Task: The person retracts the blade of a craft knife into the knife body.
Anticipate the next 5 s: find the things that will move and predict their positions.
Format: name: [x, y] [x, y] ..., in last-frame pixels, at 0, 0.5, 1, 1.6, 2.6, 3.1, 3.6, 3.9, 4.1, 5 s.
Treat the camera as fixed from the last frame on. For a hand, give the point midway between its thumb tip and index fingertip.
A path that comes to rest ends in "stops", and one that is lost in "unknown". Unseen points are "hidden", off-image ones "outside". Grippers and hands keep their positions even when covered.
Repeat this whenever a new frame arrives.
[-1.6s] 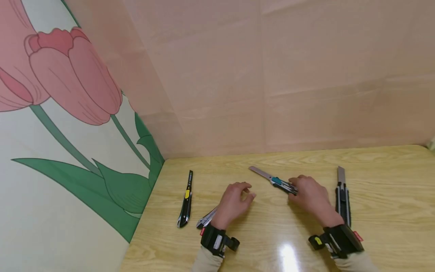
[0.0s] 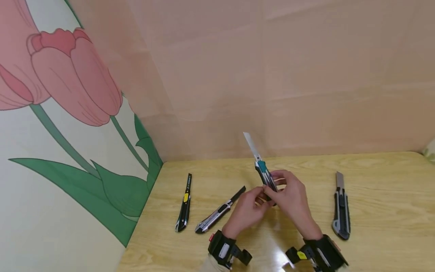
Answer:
silver craft knife with teal slider: [266, 178] [269, 184] [274, 188] stops
left hand: [284, 197] [282, 200] [283, 203] [282, 205] stops
right hand: [280, 180] [281, 177] [284, 173] [286, 172] [284, 175] stops

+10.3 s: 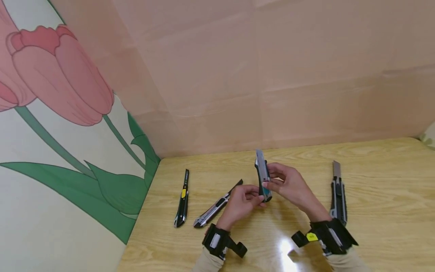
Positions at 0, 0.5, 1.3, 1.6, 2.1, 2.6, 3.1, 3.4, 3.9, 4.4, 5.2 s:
silver craft knife with teal slider: [263, 177] [263, 177] [263, 177] [263, 177] [265, 178] [270, 188] [272, 195] [270, 198] [269, 200] [270, 205] [271, 208]
left hand: [275, 195] [275, 195] [275, 197] [274, 197] [276, 199] [280, 210] [281, 215] [279, 217] [278, 222] stops
right hand: [274, 175] [274, 176] [273, 178] [274, 178] [276, 182] [280, 181] [286, 180] [283, 183] [281, 186] [282, 191] [283, 193]

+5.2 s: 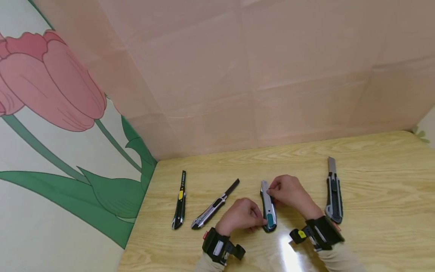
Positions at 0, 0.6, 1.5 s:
left hand: [275, 222] [275, 222] [301, 206]
right hand: [280, 191] [288, 186] [352, 173]

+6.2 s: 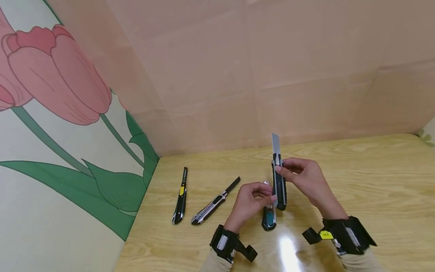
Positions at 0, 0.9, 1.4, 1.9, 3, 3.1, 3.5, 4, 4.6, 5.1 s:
right hand: [288, 166] [285, 167] [284, 168] [283, 170] [282, 169] [281, 170] stops

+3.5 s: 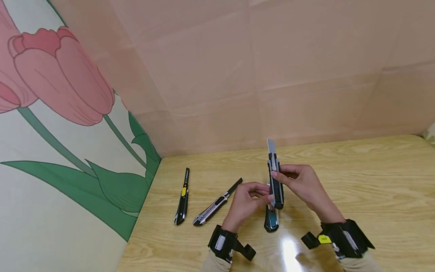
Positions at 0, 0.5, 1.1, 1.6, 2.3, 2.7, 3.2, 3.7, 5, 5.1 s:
large black and grey craft knife: [276, 182] [277, 182] [274, 180] [274, 180] [274, 180] [274, 180] [272, 178] [272, 179] [267, 175] [267, 176]
left hand: [283, 193] [285, 194] [282, 192] [283, 192] [282, 192] [283, 193] [280, 191] [280, 190] [275, 187] [275, 187]
right hand: [283, 172] [284, 172] [282, 172] [281, 173] [281, 173] [281, 173] [279, 170] [278, 172] [274, 176] [274, 176]

